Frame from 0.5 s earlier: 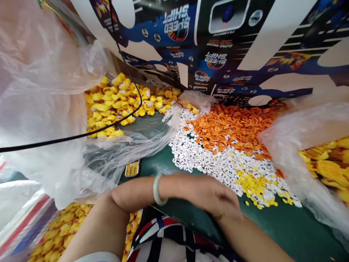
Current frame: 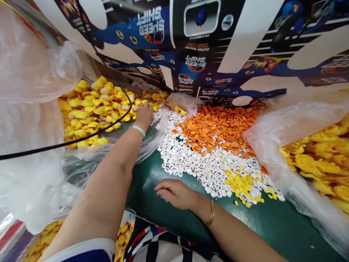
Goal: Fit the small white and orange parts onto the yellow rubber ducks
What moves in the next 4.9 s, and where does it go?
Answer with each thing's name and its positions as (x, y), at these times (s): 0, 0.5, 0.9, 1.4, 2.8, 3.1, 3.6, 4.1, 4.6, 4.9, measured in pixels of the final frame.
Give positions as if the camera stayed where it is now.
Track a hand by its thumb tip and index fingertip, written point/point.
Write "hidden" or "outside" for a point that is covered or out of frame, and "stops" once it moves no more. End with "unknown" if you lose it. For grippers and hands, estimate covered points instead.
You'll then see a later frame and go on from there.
yellow duck half with white insert: hidden (144, 122) (167, 156) (176, 202) (186, 222) (169, 218) (164, 211) (162, 212) (159, 213) (157, 210)
orange duck beak: hidden hidden hidden hidden hidden (198, 156) (173, 199) (172, 198) (167, 198) (165, 197)
left hand: (151, 116)/(151, 110) (145, 131)/(141, 128) (159, 159)/(161, 158) (176, 202)/(179, 186) (195, 215)/(200, 208) (176, 210)/(178, 197) (176, 209)/(172, 197) (172, 208)/(169, 194) (167, 206)/(168, 194) (164, 200)/(165, 189)
right hand: (158, 192)/(154, 193) (158, 193)/(155, 194) (168, 181)/(176, 159) (175, 186)/(171, 189) (198, 154)/(195, 154) (201, 155)/(197, 155) (177, 200)/(177, 203) (176, 199)/(174, 198) (173, 199)/(170, 199) (173, 180)/(175, 175)

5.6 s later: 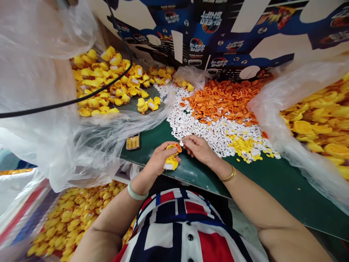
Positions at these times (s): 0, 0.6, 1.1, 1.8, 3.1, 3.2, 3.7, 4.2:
yellow duck half with white insert: (172, 158) (169, 158) (169, 156) (178, 155) (173, 153) (175, 153) (176, 153) (187, 178)
orange duck beak: (178, 148) (176, 147) (175, 146) (182, 144) (184, 145) (183, 148) (183, 148) (198, 171)
left hand: (179, 147)/(178, 145) (176, 146)/(175, 145) (175, 145)/(175, 144) (182, 144)/(179, 140) (165, 134)/(176, 142) (168, 134)/(178, 143) (178, 141)/(180, 142) (194, 164)/(202, 161)
right hand: (183, 139)/(181, 144) (182, 145)/(175, 143) (181, 148)/(174, 147) (184, 139)/(183, 138) (186, 147)/(184, 141) (185, 149)/(182, 145) (184, 149)/(179, 144) (200, 175)/(194, 161)

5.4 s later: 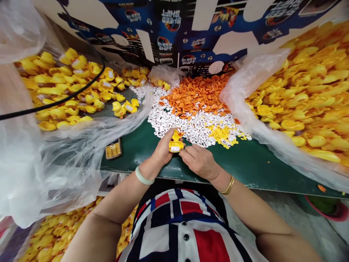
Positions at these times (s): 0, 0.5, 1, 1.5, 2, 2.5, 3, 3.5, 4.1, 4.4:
yellow duck half with white insert: (176, 143) (175, 142) (177, 141) (174, 139) (165, 149) (165, 150) (167, 152) (166, 153) (167, 157) (170, 156)
plain yellow duck half: hidden hidden hidden (290, 105) (194, 161) (190, 163) (188, 163) (171, 151) (170, 156) (174, 154)
orange duck beak: (181, 135) (179, 134) (183, 133) (180, 131) (171, 140) (171, 140) (173, 143) hidden hidden hidden
left hand: (174, 128)/(179, 130) (173, 127)/(177, 130) (177, 126)/(180, 128) (173, 125)/(177, 126) (161, 134)/(169, 135) (159, 134)/(169, 136) (159, 134)/(172, 137) (157, 134)/(176, 139) (170, 144)/(176, 142) (177, 162)/(176, 143)
right hand: (182, 157)/(178, 156) (181, 162)/(174, 152) (254, 110)/(254, 110) (281, 105)/(269, 112) (201, 150)/(197, 148) (188, 177)/(194, 160) (190, 173)/(184, 161) (171, 160)/(165, 151) (167, 168)/(165, 142) (172, 163)/(171, 147)

